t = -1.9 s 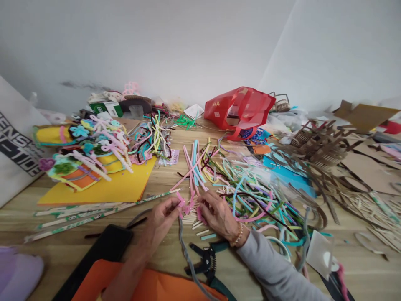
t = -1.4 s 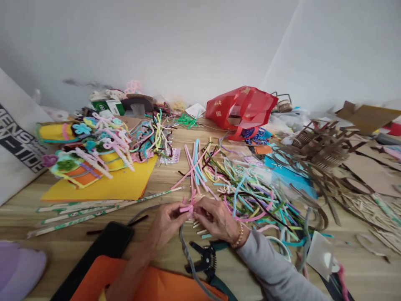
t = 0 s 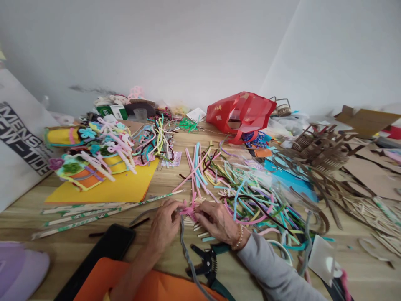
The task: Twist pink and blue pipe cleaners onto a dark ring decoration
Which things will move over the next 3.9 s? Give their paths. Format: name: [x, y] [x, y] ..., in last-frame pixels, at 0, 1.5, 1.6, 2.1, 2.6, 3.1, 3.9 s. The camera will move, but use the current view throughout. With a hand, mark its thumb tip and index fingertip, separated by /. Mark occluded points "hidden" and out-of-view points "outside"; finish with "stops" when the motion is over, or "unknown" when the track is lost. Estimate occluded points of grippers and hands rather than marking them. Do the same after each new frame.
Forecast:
dark brown pipe cleaner: hidden hidden hidden hidden [221, 171] [217, 165] [214, 163]
left hand: [176, 215]/[188, 209] [190, 216]/[193, 219] [190, 216]/[194, 215] [187, 208]/[191, 203] [187, 210]/[192, 204] [186, 209]/[190, 203] [187, 211]/[193, 205]
right hand: [199, 217]/[196, 219] [200, 214]/[196, 216] [201, 212]/[197, 215] [229, 183]/[229, 183] [232, 177]/[230, 177] [239, 167]/[237, 169] [241, 165]/[228, 166]

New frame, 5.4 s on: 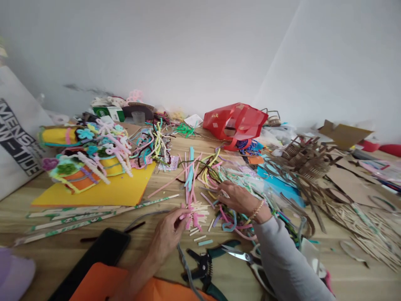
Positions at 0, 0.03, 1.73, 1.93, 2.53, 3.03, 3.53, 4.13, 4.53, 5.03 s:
dark brown pipe cleaner: [206, 166] [206, 165] [205, 160] [207, 158] [219, 189] [216, 194] [202, 220] [252, 236] [254, 249] [235, 238]
twisted pink pipe cleaner piece: [187, 217] [187, 217] hidden hidden [196, 212] [187, 224] [187, 220] [185, 215] [184, 222] [188, 226]
right hand: [219, 195]/[218, 193] [219, 194]/[219, 192] [227, 167]/[223, 171] [226, 168]/[225, 177] [222, 185]/[222, 188] [221, 202]/[221, 212] [207, 226]/[203, 224] [199, 231]/[198, 235] [198, 232]/[197, 237] [195, 236]/[190, 224]

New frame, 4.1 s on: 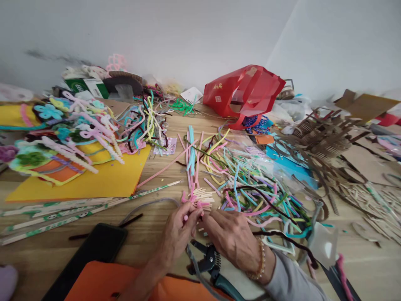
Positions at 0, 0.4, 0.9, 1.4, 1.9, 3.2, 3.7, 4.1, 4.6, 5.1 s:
dark brown pipe cleaner: [269, 233] [272, 248] [248, 234] [248, 230] [247, 228] [251, 226] [253, 226] [254, 226] [252, 228] [250, 229]
twisted pink pipe cleaner piece: [186, 208] [186, 217] [190, 221] [193, 218] [196, 214] [195, 207] [201, 207] [203, 214] [199, 207] [191, 204]
left hand: [203, 210]/[199, 223] [203, 206]/[201, 216] [197, 223]/[204, 199] [207, 226]/[209, 213] [202, 214]/[203, 211] [203, 220]/[202, 204] [202, 217]/[199, 202] [200, 218]/[203, 213] [197, 214]/[198, 206] [197, 210]/[197, 207]
right hand: [204, 227]/[203, 229] [203, 227]/[201, 231] [199, 232]/[192, 218] [205, 230]/[197, 231] [202, 227]/[196, 224] [209, 217]/[199, 218] [210, 221]/[199, 224] [215, 211]/[209, 199] [207, 217]/[199, 216] [216, 215]/[205, 201]

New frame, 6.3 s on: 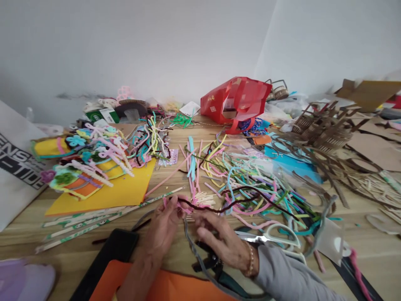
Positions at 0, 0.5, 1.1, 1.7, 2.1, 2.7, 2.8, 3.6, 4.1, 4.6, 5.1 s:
dark brown pipe cleaner: [231, 206] [224, 192] [208, 231] [203, 219] [204, 202] [198, 196] [199, 196] [207, 216] [205, 219] [200, 211] [203, 213]
twisted pink pipe cleaner piece: [169, 203] [164, 209] [182, 209] [183, 213] [177, 209] [168, 211] [168, 211] [179, 212] [182, 212] [173, 211] [175, 211]
left hand: [179, 198]/[184, 199] [179, 198]/[182, 205] [195, 208]/[192, 225] [200, 215]/[202, 230] [192, 208]/[194, 220] [184, 200]/[180, 207] [184, 199]/[179, 210] [194, 206]/[195, 226] [198, 209]/[202, 217] [185, 203]/[185, 210] [191, 206]/[191, 222]
right hand: [200, 231]/[192, 226] [224, 191]/[214, 196] [211, 206]/[204, 204] [213, 218]/[205, 202] [201, 215]/[196, 210] [210, 202]/[202, 207] [209, 203]/[201, 208] [210, 202]/[214, 216] [209, 203]/[211, 217] [212, 203]/[209, 211] [215, 197]/[211, 205]

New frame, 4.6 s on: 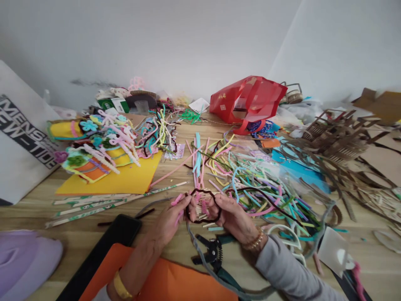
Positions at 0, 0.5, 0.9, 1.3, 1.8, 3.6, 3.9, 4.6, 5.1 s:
dark brown pipe cleaner: [204, 206] [207, 208] [210, 218] [202, 202] [196, 210] [199, 207] [198, 197] [222, 195] [200, 199]
twisted pink pipe cleaner piece: [178, 203] [180, 203] [185, 204] [179, 207] [176, 206] [195, 229] [197, 226] [176, 203] [173, 200]
left hand: [190, 197]/[189, 203] [196, 200]/[195, 215] [201, 205]/[200, 220] [193, 195]/[190, 208] [188, 193]/[188, 196] [207, 231]/[204, 237] [207, 230]/[205, 237] [195, 200]/[199, 203] [194, 197]/[196, 199]
right hand: [217, 199]/[213, 207] [220, 194]/[215, 201] [213, 199]/[217, 213] [217, 197]/[217, 212] [210, 208]/[204, 220] [216, 203]/[212, 212] [217, 203]/[211, 210] [232, 185]/[227, 188] [216, 199]/[211, 203]

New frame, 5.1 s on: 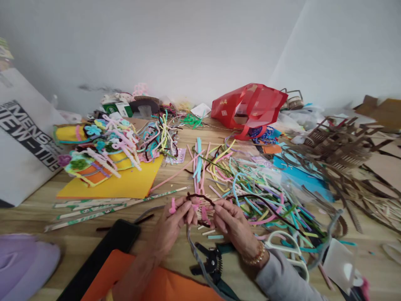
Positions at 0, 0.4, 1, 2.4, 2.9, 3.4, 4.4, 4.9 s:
dark brown pipe cleaner: [200, 206] [199, 204] [202, 207] [211, 232] stops
twisted pink pipe cleaner piece: [173, 207] [179, 210] [175, 206] [184, 212] [188, 212] [187, 212] [188, 215] [199, 235]
left hand: [194, 203]/[197, 206] [198, 207]/[200, 218] [194, 201]/[192, 222] [204, 214]/[213, 226] [205, 216]/[211, 222] [206, 216]/[206, 228] [206, 215]/[212, 213] [203, 223]/[210, 218]
right hand: [216, 206]/[211, 210] [215, 207]/[212, 214] [217, 205]/[213, 212] [211, 218]/[204, 214] [210, 213]/[206, 214] [209, 215]/[206, 215] [212, 210]/[212, 214] [208, 214]/[211, 221]

